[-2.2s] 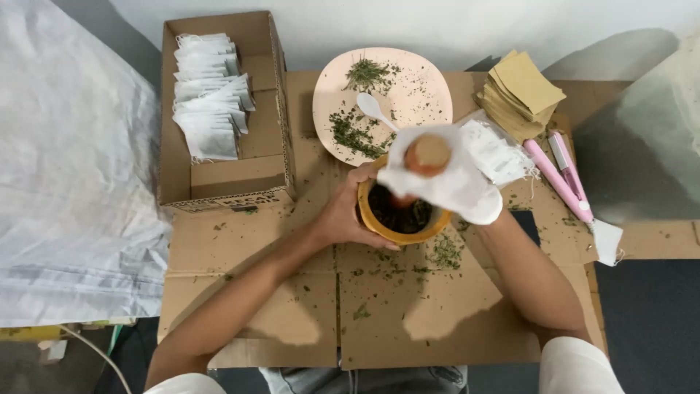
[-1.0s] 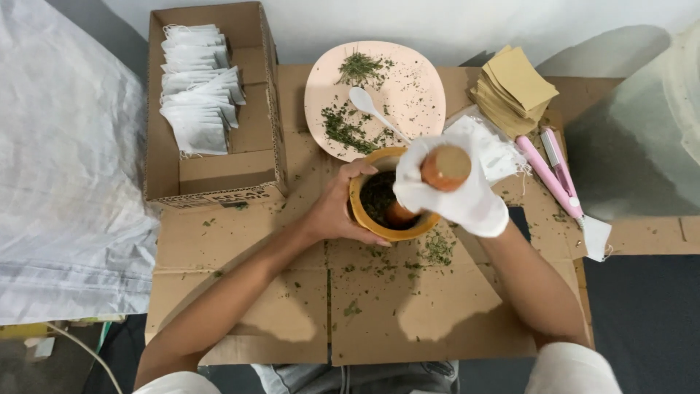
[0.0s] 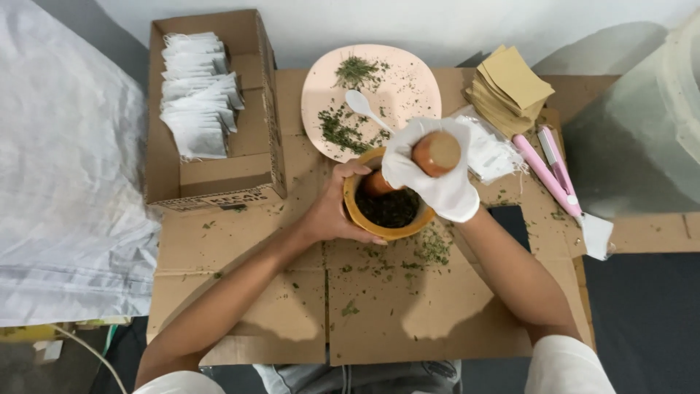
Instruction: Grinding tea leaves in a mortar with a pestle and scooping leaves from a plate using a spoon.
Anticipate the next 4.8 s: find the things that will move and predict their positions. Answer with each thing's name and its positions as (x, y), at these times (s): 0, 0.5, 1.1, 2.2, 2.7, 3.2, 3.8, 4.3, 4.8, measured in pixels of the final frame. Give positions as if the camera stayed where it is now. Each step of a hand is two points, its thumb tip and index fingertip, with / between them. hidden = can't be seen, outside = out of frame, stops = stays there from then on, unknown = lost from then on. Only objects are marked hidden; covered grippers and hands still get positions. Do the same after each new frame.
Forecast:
wooden pestle: (411, 166) (423, 180) (422, 179) (408, 171) (405, 169) (413, 172) (408, 183) (420, 175) (412, 194)
right hand: (364, 166)/(378, 164) (388, 174)/(401, 172) (390, 181)/(403, 178) (367, 169)/(381, 166) (367, 169)/(381, 166) (383, 168)/(394, 166) (385, 177)/(396, 174) (399, 169)/(409, 167) (380, 185)/(391, 182)

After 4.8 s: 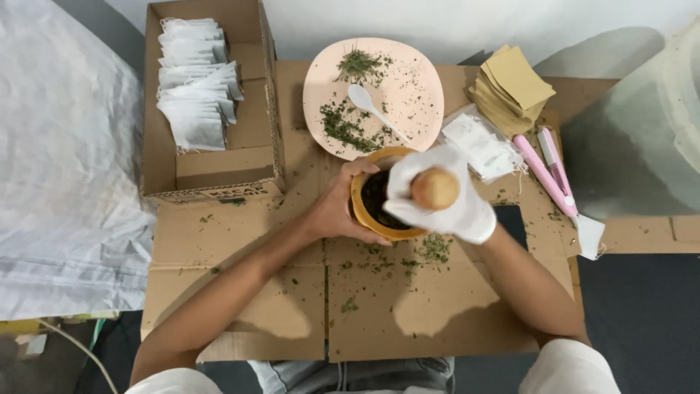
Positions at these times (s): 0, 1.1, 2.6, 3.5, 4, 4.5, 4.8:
wooden pestle: (421, 193) (421, 188) (415, 172) (413, 170) (440, 163) (426, 187) (432, 173)
right hand: (390, 183)/(400, 180) (380, 205)/(395, 186) (412, 165)/(413, 154) (420, 144)/(415, 138) (441, 132)/(443, 137) (387, 197)/(409, 194) (393, 200)/(413, 196)

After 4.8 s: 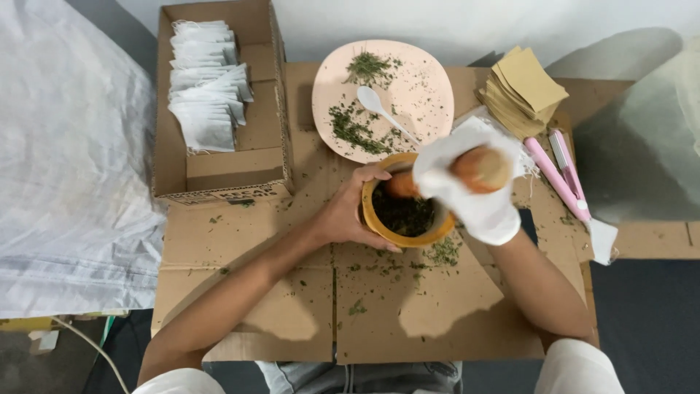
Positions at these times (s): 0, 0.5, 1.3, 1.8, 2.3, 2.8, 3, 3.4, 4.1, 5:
wooden pestle: (443, 177) (445, 195) (440, 183) (436, 190) (436, 190) (431, 195) (452, 184) (451, 180) (443, 187) (443, 180)
right hand: (403, 204)/(424, 200) (402, 204)/(422, 199) (398, 204)/(414, 198) (394, 214)/(408, 207) (403, 205)/(414, 200) (390, 225)/(399, 220) (410, 218)/(418, 212) (461, 154)/(457, 173) (447, 164)/(450, 171) (423, 188)/(439, 178)

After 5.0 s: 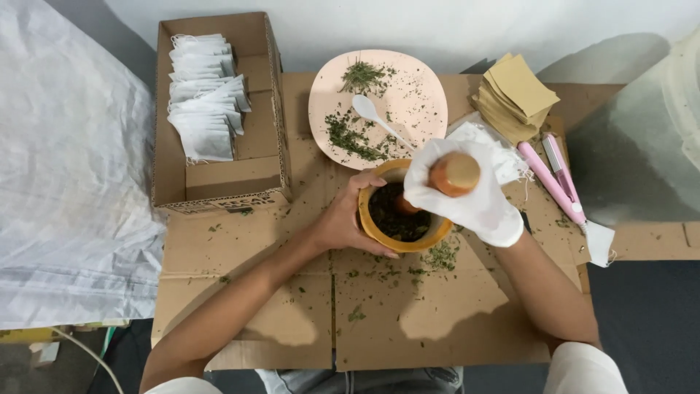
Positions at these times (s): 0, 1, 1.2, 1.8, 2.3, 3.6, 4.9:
wooden pestle: (435, 185) (446, 181) (446, 183) (435, 185) (436, 185) (430, 194) (444, 166)
right hand: (417, 194)/(432, 183) (413, 201)/(429, 185) (444, 182)/(447, 175) (423, 192)/(408, 202) (423, 201)/(428, 193) (394, 223)/(398, 202) (459, 115)/(458, 122)

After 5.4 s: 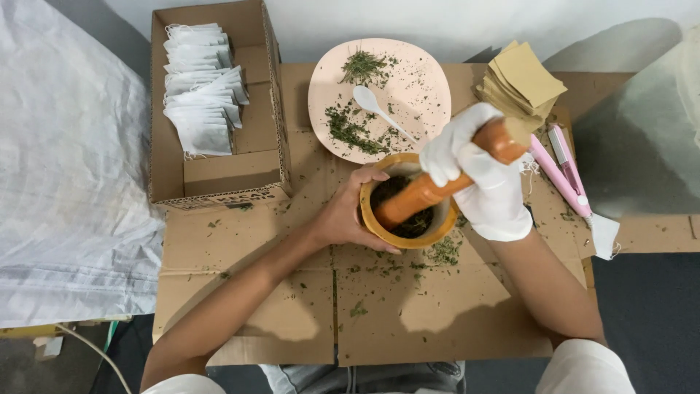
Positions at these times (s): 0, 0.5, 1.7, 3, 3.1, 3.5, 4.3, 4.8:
wooden pestle: (446, 177) (434, 190) (452, 168) (435, 193) (442, 170) (443, 192) (440, 176) (436, 178)
left hand: (405, 250)/(393, 176) (393, 251)/(382, 180) (391, 252)/(383, 180) (393, 250)/(379, 181) (397, 248)/(385, 178) (404, 251)/(391, 179) (395, 248)/(385, 178) (397, 249)/(386, 177)
right hand: (458, 146)/(458, 152) (402, 192)/(407, 181) (407, 182)/(423, 155) (403, 189)/(413, 176) (405, 190)/(415, 174) (408, 193)/(427, 182) (404, 200)/(414, 179) (398, 191)/(414, 169)

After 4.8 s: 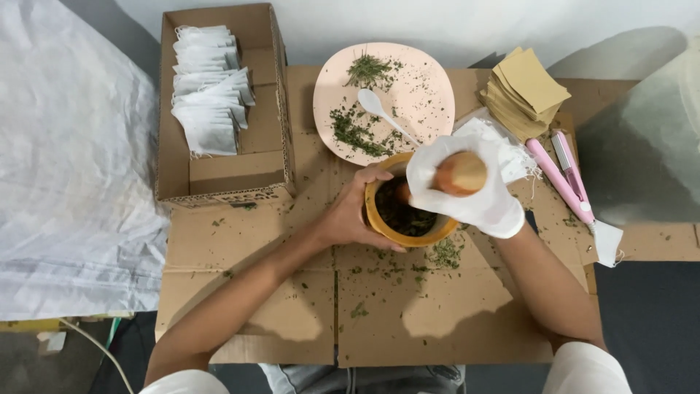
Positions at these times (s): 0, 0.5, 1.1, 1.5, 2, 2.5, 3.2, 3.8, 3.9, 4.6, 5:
wooden pestle: (439, 181) (444, 188) (441, 180) (444, 170) (436, 186) (444, 174) (455, 180) (461, 179) (482, 178) (458, 175) (443, 179)
right hand: (401, 192)/(417, 171) (408, 188)/(419, 176) (411, 205)/(404, 176) (415, 170)/(426, 163) (417, 206)/(417, 188) (411, 192)/(424, 177) (405, 189)/(433, 183) (412, 180)/(435, 185) (423, 184)/(445, 187) (414, 179)/(442, 187) (401, 188)/(416, 175)

